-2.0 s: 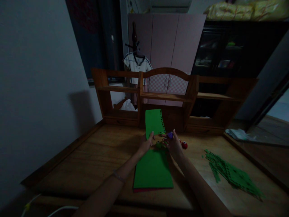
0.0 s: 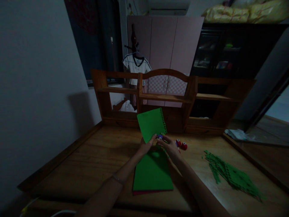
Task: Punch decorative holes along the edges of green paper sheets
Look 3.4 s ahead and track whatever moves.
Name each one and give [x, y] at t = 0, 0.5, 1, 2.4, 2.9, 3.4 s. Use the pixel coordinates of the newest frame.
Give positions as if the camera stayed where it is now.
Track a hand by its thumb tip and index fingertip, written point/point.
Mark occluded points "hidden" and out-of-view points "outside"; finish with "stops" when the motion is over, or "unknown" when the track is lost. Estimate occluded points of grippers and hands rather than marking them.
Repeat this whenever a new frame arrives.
left hand: [156, 135]/[154, 133] [156, 136]/[155, 133] [156, 136]/[154, 135] [156, 137]/[157, 139] unknown

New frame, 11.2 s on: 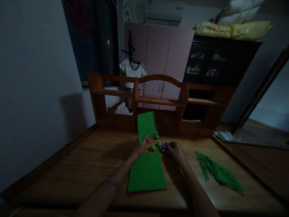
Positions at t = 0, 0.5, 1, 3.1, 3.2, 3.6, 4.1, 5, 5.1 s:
green paper sheet with punched edge: [147, 126] [147, 126] [142, 125] [147, 125] [146, 125] [140, 145] [141, 161] [140, 164] [140, 164]
purple craft punch: [163, 148] [163, 148] [163, 148] [158, 132] [159, 133] [156, 139] [152, 146] [154, 141] [153, 143]
left hand: [148, 135]/[149, 143] [148, 135]/[149, 143] [144, 134]/[147, 141] [151, 138]/[152, 140] [152, 139]/[153, 141] [153, 151]/[154, 145] [147, 141]/[147, 141] [146, 145]/[147, 145] [146, 144]/[146, 146]
right hand: [168, 145]/[170, 148] [180, 138]/[179, 140] [183, 142]/[183, 141] [162, 132]/[160, 131] [164, 131]/[161, 131] [159, 136]/[157, 138] [153, 143]/[152, 145] [155, 138]/[154, 140] [154, 140]/[153, 141]

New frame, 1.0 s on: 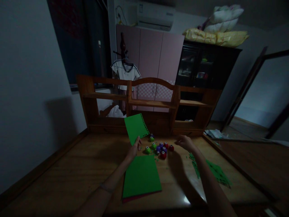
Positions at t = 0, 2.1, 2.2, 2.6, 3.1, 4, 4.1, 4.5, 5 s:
green paper sheet with punched edge: [136, 128] [141, 128] [140, 128] [134, 148] [135, 165] [135, 167] stops
purple craft punch: [158, 150] [152, 135] [153, 135] [151, 141] [146, 148] [149, 143] [148, 145] [146, 149] [145, 149]
left hand: [139, 137]/[142, 143] [145, 141]/[147, 142] [146, 141]/[148, 144] [148, 154]/[148, 147] [142, 144]/[142, 143] [141, 148]/[142, 148] stops
right hand: [176, 143]/[176, 141] [156, 134]/[154, 133] [158, 133]/[155, 133] [153, 138]/[151, 140] [148, 146]/[146, 147] [150, 141]/[149, 143] [149, 142]/[148, 143] [146, 147]/[145, 148] [147, 147]/[145, 149]

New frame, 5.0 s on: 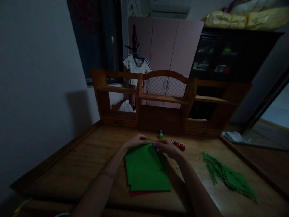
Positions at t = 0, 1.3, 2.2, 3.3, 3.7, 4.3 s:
green paper sheet with punched edge: [143, 163] [148, 161] stops
left hand: [149, 142]/[150, 143] [153, 140]/[152, 142] stops
right hand: [156, 143]/[154, 145] [156, 148]/[155, 146] [157, 151]/[156, 148] [156, 150]/[156, 148] stops

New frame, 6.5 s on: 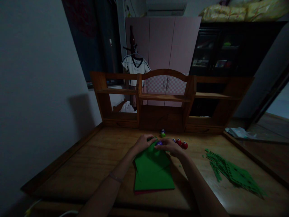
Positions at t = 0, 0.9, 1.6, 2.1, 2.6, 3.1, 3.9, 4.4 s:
purple craft punch: [160, 143] [160, 142] [159, 143] [159, 144] [159, 142] [159, 142] [165, 138] [169, 136]
right hand: [157, 147]/[157, 145] [158, 146]/[158, 144] [157, 148]/[157, 145] [157, 147]/[158, 146] [157, 145]/[157, 144] [157, 143]/[157, 144] [159, 137]/[159, 139] [165, 133]/[164, 136]

